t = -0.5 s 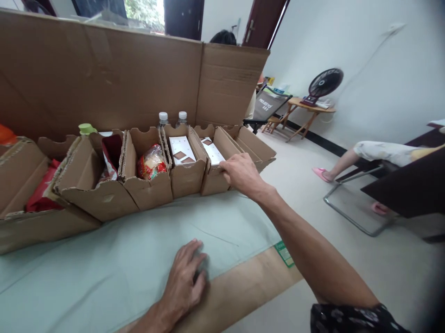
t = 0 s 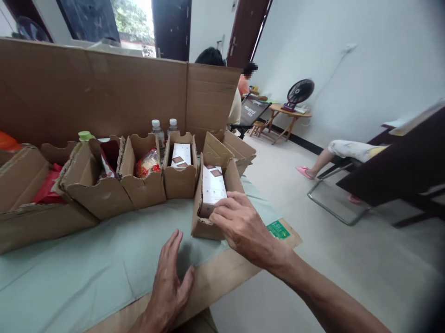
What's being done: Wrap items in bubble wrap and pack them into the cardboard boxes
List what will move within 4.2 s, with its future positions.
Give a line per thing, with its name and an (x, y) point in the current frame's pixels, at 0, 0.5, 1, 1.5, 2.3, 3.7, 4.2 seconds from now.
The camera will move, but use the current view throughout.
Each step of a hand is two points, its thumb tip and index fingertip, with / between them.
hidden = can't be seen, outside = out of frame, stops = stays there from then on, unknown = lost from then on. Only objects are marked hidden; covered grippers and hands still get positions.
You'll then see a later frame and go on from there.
open cardboard box with white carton: (217, 199) (203, 256) (210, 244) (207, 244) (178, 197) (170, 194) (170, 194)
short bubble wrap sheet: hidden hidden hidden hidden outside (50, 331) (118, 316)
right hand: (220, 217)/(218, 229) (206, 240)/(200, 233) (187, 151)/(181, 164) (230, 199)/(214, 201) (187, 220)/(194, 213) (136, 321)/(126, 303) (143, 279)/(143, 280)

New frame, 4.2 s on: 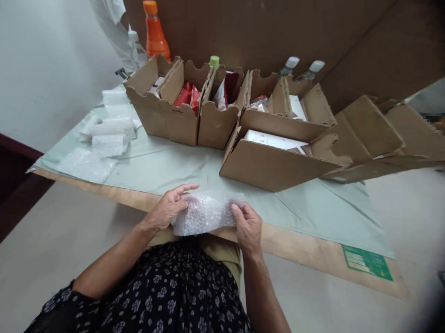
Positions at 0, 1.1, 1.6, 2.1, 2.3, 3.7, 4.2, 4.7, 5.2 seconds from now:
short bubble wrap sheet: (207, 212) hidden (119, 130) stops
long bubble wrap strip: (108, 145) (108, 145) (107, 145) (133, 165) (148, 177) (229, 199) (219, 199) (227, 202) (223, 204)
right hand: (232, 204)/(226, 205) (215, 199)/(214, 197) (215, 199)/(213, 198) (204, 200)/(205, 184) (178, 203)/(182, 170) (285, 223)/(280, 219) (270, 222)/(268, 217) (272, 203)/(273, 193) (269, 208)/(269, 211)

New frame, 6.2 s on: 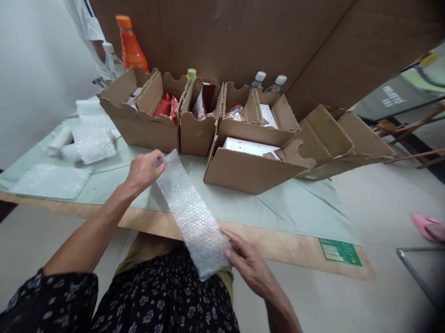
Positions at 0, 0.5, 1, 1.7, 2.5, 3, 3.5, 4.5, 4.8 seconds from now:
long bubble wrap strip: (193, 216) (183, 202) (183, 189) (183, 195) (184, 196) (188, 202) (187, 212) (189, 223) (198, 224)
left hand: (163, 163)/(164, 161) (148, 253)/(172, 212) (168, 201)/(169, 184) (169, 220)/(176, 212) (170, 211)/(173, 205) (175, 209)/(178, 205) (177, 213)/(181, 207) (187, 229)/(189, 219) (197, 226)/(196, 221)
right hand: (225, 248)/(216, 230) (209, 229)/(194, 223) (201, 220)/(194, 209) (193, 217)/(186, 215) (191, 221)/(184, 216) (200, 217)/(196, 208) (197, 217)/(191, 212) (198, 235)/(203, 207) (205, 228)/(204, 221)

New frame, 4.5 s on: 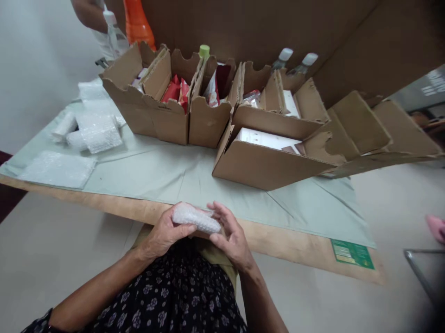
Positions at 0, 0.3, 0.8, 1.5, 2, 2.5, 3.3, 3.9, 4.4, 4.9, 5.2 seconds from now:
open cardboard box with white carton: (270, 151) (270, 151) (270, 151) (274, 150) (273, 149) (274, 151) (272, 156) (230, 156) (244, 173) (293, 195) (317, 182)
long bubble wrap strip: (197, 219) (206, 220) (275, 204) (246, 135) (238, 137) (236, 143) (235, 139) (186, 142) (199, 162) (249, 189) hidden
left hand: (196, 227)/(198, 215) (206, 225)/(204, 218) (217, 188)/(216, 154) (235, 159)/(242, 145) (234, 161)/(242, 144) (233, 170)/(229, 132) (234, 169)/(227, 141) (195, 183)/(186, 162) (205, 199)/(194, 169) (246, 239)/(239, 193) (274, 248)/(283, 201)
right hand: (207, 234)/(212, 203) (214, 226)/(213, 218) (289, 207)/(285, 200) (252, 120)/(248, 128) (239, 130)/(233, 129) (244, 129)/(240, 129) (304, 177)/(311, 161) (266, 196)/(271, 178) (300, 205)/(288, 183) (355, 217)/(345, 196) (390, 181)/(368, 165)

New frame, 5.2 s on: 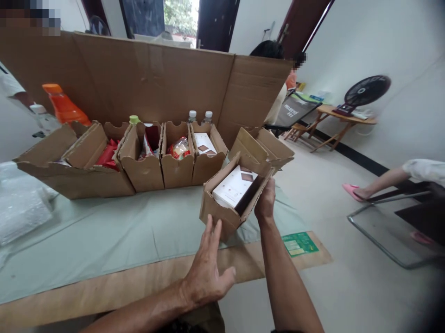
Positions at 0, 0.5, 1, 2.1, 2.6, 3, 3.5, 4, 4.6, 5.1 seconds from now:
open cardboard box with white carton: (236, 194) (238, 189) (246, 180) (237, 156) stops
open cardboard box with white carton: (207, 154) (207, 154) (207, 154) (207, 154) (207, 154) (207, 154) (210, 152) (228, 200) (225, 216) (184, 190)
left hand: (227, 269)/(218, 220) (235, 265)/(234, 220) (254, 257)/(253, 215) (236, 214)/(238, 198) (197, 222)/(204, 214) (197, 222)/(203, 213) (197, 223)/(203, 212) (181, 211)/(172, 192) (186, 229)/(181, 208) (154, 219)/(147, 204)

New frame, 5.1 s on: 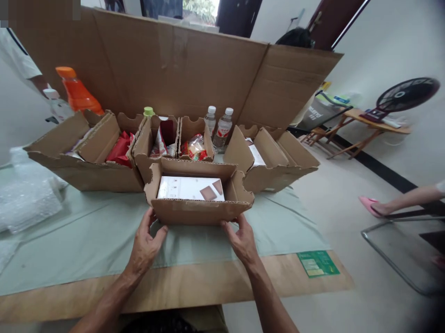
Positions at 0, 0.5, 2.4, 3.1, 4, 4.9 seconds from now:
short bubble wrap sheet: (29, 203) (29, 203) (20, 189) hidden (162, 267) (171, 255)
left hand: (164, 223)/(157, 205) (163, 216)/(161, 209) (6, 205)/(14, 199) unknown
right hand: (223, 220)/(224, 213) (219, 226)/(219, 217) (215, 258)/(217, 251) (213, 262)/(214, 253) (197, 261)/(198, 255) (203, 256)/(199, 250)

